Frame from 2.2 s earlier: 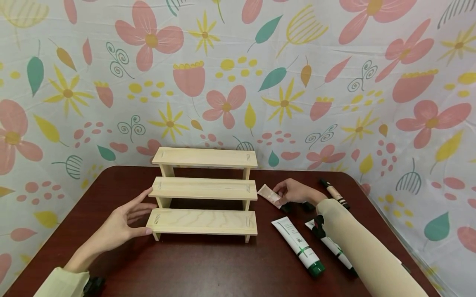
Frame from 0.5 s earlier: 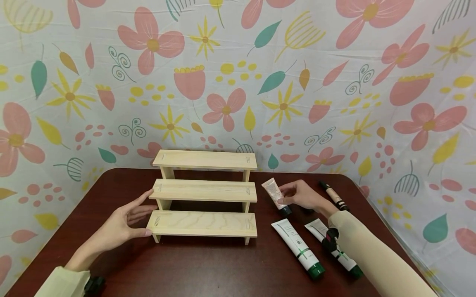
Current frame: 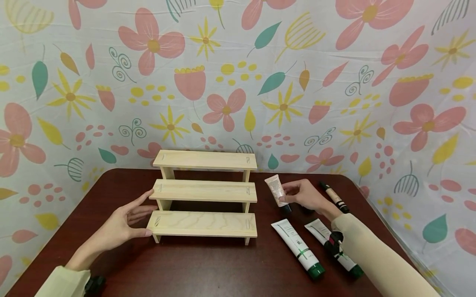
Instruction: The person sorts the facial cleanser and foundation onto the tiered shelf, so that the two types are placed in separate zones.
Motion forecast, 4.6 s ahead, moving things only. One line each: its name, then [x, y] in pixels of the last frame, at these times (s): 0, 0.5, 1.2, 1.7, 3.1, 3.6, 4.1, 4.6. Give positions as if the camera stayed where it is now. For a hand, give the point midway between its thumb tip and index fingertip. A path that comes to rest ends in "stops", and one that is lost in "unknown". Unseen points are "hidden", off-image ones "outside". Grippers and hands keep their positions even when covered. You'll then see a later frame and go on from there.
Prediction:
beige foundation tube with black cap: [277, 193] [279, 187] [278, 177] [274, 167] [211, 145] [196, 141] [183, 139] [176, 141]
right hand: [287, 194] [289, 188] [286, 177] [282, 167] [219, 144] [205, 140] [193, 138] [186, 139]

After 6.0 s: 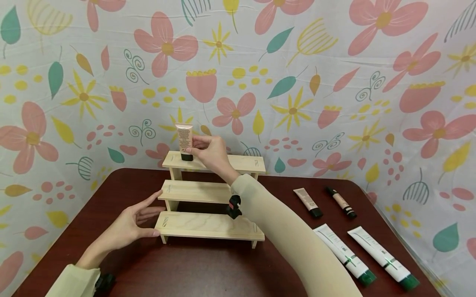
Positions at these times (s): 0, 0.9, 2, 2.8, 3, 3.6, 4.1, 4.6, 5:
right hand: [196, 143] [198, 144] [256, 164] [304, 178] [310, 183] [317, 197] [315, 200] stops

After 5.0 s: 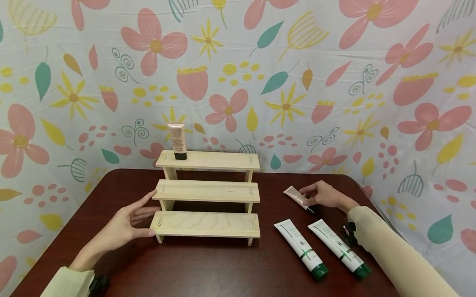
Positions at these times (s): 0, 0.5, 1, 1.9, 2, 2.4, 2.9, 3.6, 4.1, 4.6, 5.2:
beige foundation tube with black cap: [298, 198] [298, 198] [297, 199] [298, 193] [298, 192] [295, 192] [292, 185] [285, 171] [268, 158] [241, 148] [221, 142]
right hand: [308, 198] [308, 199] [307, 199] [308, 192] [309, 191] [307, 191] [302, 184] [294, 170] [279, 157] [251, 148] [230, 141]

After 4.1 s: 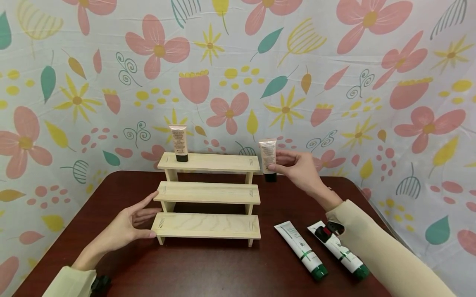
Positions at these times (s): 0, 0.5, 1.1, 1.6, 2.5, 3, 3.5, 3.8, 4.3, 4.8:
beige foundation tube with black cap: [269, 160] [242, 150] [222, 144] [213, 142] [209, 144] stops
right hand: [279, 159] [252, 150] [231, 143] [221, 141] [217, 144] stops

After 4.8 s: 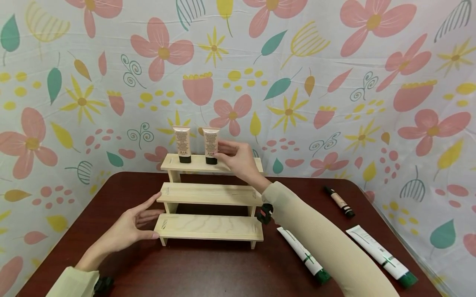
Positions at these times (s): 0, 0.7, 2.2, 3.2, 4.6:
right hand: [222, 148] [251, 160] [327, 181] [349, 198] [348, 203]

